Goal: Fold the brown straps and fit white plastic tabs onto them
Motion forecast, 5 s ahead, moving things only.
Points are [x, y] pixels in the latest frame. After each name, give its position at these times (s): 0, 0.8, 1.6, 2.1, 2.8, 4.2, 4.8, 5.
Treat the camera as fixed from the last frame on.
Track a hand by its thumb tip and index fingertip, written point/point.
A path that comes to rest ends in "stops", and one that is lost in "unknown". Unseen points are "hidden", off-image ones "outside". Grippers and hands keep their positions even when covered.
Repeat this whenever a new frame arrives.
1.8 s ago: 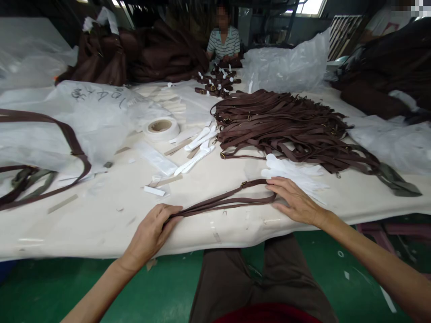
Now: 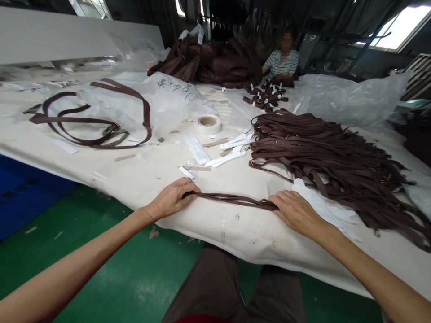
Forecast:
brown strap with brass buckle: [234, 199] [235, 196] [213, 203] [225, 194] [230, 190] [267, 188] [262, 196] [258, 203]
white plastic tab: hidden hidden hidden hidden hidden [297, 165] [256, 206] [253, 215]
left hand: [195, 194]/[200, 195] [198, 193]/[204, 195] [207, 197]/[212, 199] [216, 199]/[220, 190] [223, 194]/[223, 192] [261, 195]/[260, 196] [256, 202]/[250, 207] [249, 206]/[247, 209]

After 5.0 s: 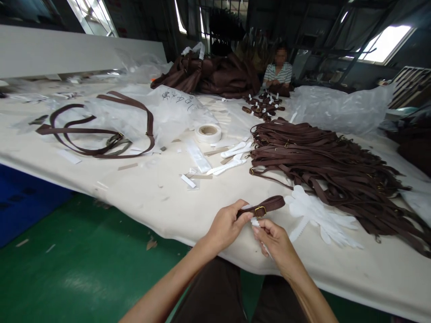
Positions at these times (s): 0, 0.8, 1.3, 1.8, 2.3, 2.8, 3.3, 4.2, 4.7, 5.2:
brown strap with brass buckle: [260, 210] [260, 218] [260, 218] [249, 220] [254, 222] [256, 221] [279, 132] hidden hidden hidden
white plastic tab: [256, 223] [252, 224] [250, 222] [251, 225] [252, 214] [248, 209] [279, 126] hidden hidden hidden
left hand: [251, 213]/[250, 216] [246, 220]/[246, 215] [245, 222]/[247, 219] [245, 223]/[246, 220] [245, 226]/[248, 218] [250, 218]/[252, 226] [219, 198]/[230, 196] [245, 218]/[247, 216] unknown
right hand: [254, 225]/[255, 231] [255, 221]/[254, 231] [253, 218]/[251, 227] [256, 215]/[250, 216] [249, 195]/[250, 200] [247, 193]/[249, 201] [296, 114]/[299, 118] [325, 165]/[318, 170] [310, 151]/[305, 153] [312, 160]/[312, 164]

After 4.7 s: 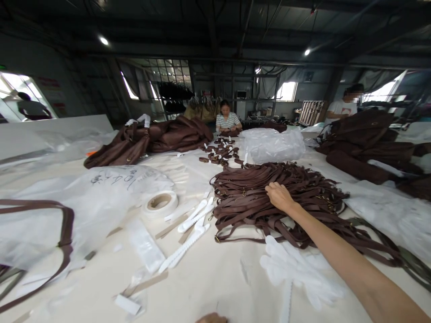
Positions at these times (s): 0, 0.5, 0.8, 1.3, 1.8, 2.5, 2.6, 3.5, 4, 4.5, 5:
brown strap with brass buckle: hidden hidden hidden hidden [274, 205] [268, 181] [271, 172] [252, 146] [202, 183] [206, 184] [188, 198]
right hand: [270, 193]/[267, 195] [274, 207]/[276, 209] [295, 211]/[294, 213] [324, 230]/[320, 228] [303, 198]/[299, 183] [313, 154]/[299, 151] [307, 143]/[294, 141] [251, 135]/[251, 128] [236, 170]/[234, 169] [217, 122]/[209, 126] [169, 148]/[147, 145]

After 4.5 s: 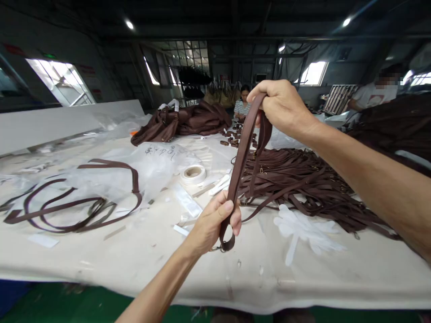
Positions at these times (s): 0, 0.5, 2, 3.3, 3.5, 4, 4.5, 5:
brown strap with brass buckle: [246, 144] [232, 154] [251, 263] [232, 251] [233, 244] [235, 242] [236, 237] [253, 236]
white plastic tab: [292, 249] [292, 249] [292, 249] [292, 249] [292, 249] [292, 249] [292, 243] [264, 253]
left hand: [232, 203]/[237, 208] [237, 221]/[240, 226] [209, 240]/[211, 242] [227, 261]/[225, 243] [225, 253]/[228, 240] [228, 248]/[226, 243] [228, 243]/[226, 243] [248, 248]/[248, 256]
right hand: [255, 101]/[249, 104] [228, 116]/[220, 112] [259, 254]/[249, 271] [247, 243]/[241, 251] [245, 244]/[238, 245] [303, 238]/[302, 245] [295, 227]/[303, 235] [260, 244]/[261, 253]

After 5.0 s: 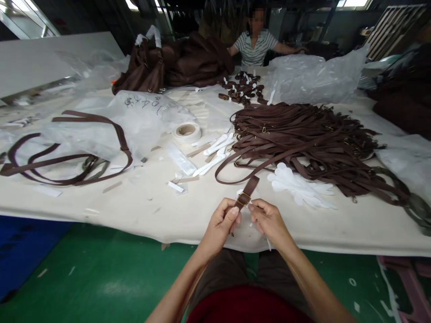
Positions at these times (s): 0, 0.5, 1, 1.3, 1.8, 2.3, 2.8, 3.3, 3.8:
brown strap with brass buckle: [244, 197] [253, 206] [256, 208] [254, 208] [254, 205] [251, 208] [249, 211] [252, 210] [257, 100]
white plastic tab: [253, 212] [248, 218] [252, 221] [254, 214] [248, 212] [248, 214] [246, 203] [245, 199] [254, 82]
left hand: [237, 208]/[237, 214] [242, 213]/[240, 216] [245, 214]/[249, 211] [244, 213]/[244, 206] [242, 214]/[243, 210] [240, 213]/[241, 211] [242, 216]/[242, 208] [240, 216]/[252, 211] [216, 200]/[221, 191]
right hand: [250, 205]/[251, 212] [244, 216]/[248, 224] [256, 227]/[257, 235] [253, 215]/[254, 218] [250, 210]/[249, 219] [253, 206]/[250, 207] [237, 192]/[238, 188] [243, 185]/[243, 190] [270, 63]/[268, 69]

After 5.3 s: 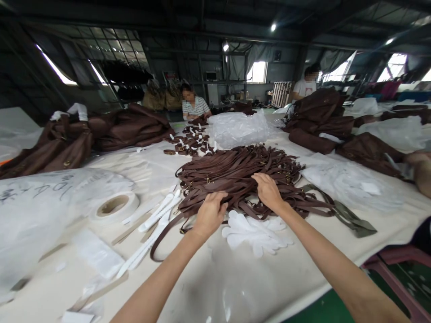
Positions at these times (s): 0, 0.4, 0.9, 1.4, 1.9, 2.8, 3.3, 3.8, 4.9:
brown strap with brass buckle: hidden [252, 172] [227, 98] [147, 195] [110, 146] [198, 262] [227, 293] [212, 299] [195, 305]
left hand: [225, 204]/[230, 198] [254, 184]/[251, 173] [221, 118]/[221, 117] [99, 115]/[133, 119] [132, 278]/[160, 264] [132, 298]/[141, 288] [163, 315]/[174, 302] [164, 314]/[180, 295] [165, 308]/[174, 305]
right hand: [260, 185]/[250, 178] [261, 172]/[258, 175] [238, 91]/[231, 94] [131, 125]/[139, 120] outside/[84, 34] [252, 265]/[253, 247] [286, 300]/[282, 292] [247, 297]/[236, 285] [212, 299]/[209, 311]

